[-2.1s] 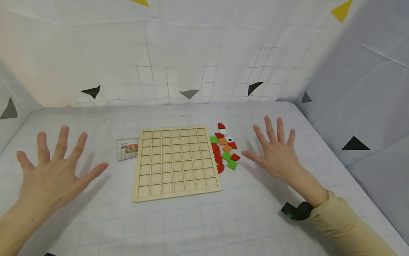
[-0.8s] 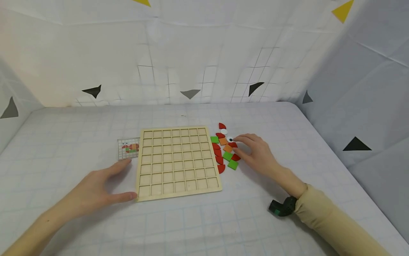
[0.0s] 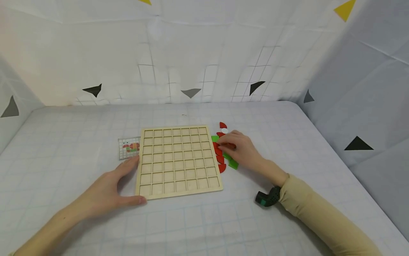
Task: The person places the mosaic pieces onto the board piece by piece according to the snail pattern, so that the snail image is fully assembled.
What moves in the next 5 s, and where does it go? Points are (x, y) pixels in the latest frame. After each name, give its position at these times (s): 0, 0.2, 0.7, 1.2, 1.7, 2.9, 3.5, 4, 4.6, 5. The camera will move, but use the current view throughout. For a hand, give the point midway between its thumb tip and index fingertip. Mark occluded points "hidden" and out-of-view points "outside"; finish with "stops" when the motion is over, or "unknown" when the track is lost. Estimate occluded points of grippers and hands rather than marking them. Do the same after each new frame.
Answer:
red quarter-circle tile: (217, 146) (217, 146) (216, 144) (216, 143) (216, 143) (211, 142) (200, 143) (197, 144) stops
right hand: (222, 147) (220, 146) (220, 146) (221, 145) (220, 145) (215, 143) (204, 144) (201, 146) stops

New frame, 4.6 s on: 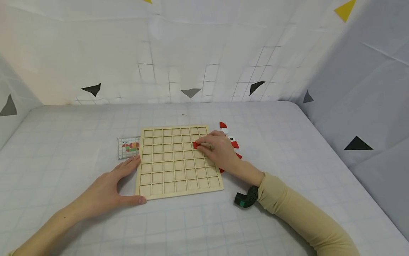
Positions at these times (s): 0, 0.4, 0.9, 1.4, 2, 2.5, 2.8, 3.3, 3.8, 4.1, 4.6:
orange square tile: (224, 140) (224, 140) (224, 140) (224, 140) (224, 138) (223, 137) (223, 137) (223, 136) (222, 136) (216, 137) (203, 143)
right hand: (201, 146) (201, 145) (210, 139) (226, 136) (230, 138) (230, 136) (230, 136) (230, 136) (229, 135) (223, 136) (210, 142)

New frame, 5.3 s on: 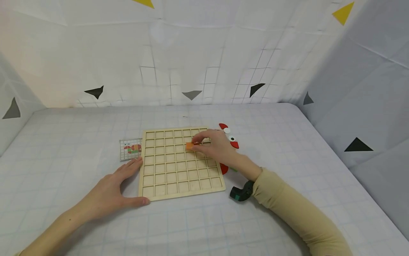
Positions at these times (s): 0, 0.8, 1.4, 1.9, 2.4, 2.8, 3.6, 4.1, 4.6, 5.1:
right hand: (196, 146) (195, 147) (195, 146) (199, 142) (229, 130) (226, 132) (226, 136) stops

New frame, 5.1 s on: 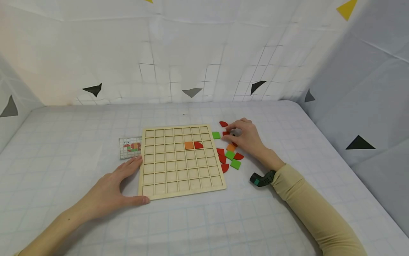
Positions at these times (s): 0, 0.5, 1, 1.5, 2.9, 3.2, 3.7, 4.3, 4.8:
red quarter-circle tile: (226, 133) (226, 133) (225, 132) (213, 140) (200, 153) stops
right hand: (228, 135) (228, 134) (227, 133) (214, 142) (204, 152) (206, 149) (212, 143) (239, 145) (237, 148)

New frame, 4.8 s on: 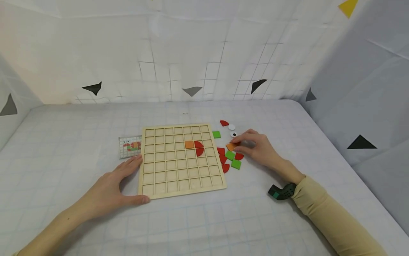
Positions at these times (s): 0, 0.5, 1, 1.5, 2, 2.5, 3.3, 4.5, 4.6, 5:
orange square tile: (231, 146) (231, 146) (231, 146) (231, 143) (215, 143) (197, 147) (190, 152) stops
right hand: (238, 147) (238, 147) (238, 148) (238, 144) (222, 144) (203, 148) (198, 153) stops

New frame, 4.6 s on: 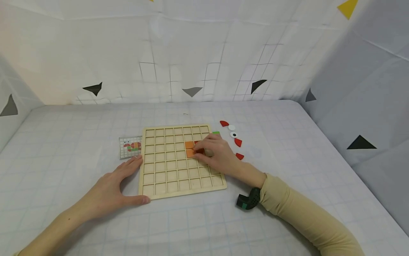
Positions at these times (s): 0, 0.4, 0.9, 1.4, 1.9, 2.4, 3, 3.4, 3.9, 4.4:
red quarter-circle tile: (238, 142) (238, 142) (238, 143) (238, 143) (236, 142) (236, 142) (234, 142) (215, 149) (191, 142) (181, 142)
right hand: (198, 154) (198, 153) (233, 140) (244, 143) (242, 143) (242, 143) (240, 143) (221, 149) (197, 142) (186, 142)

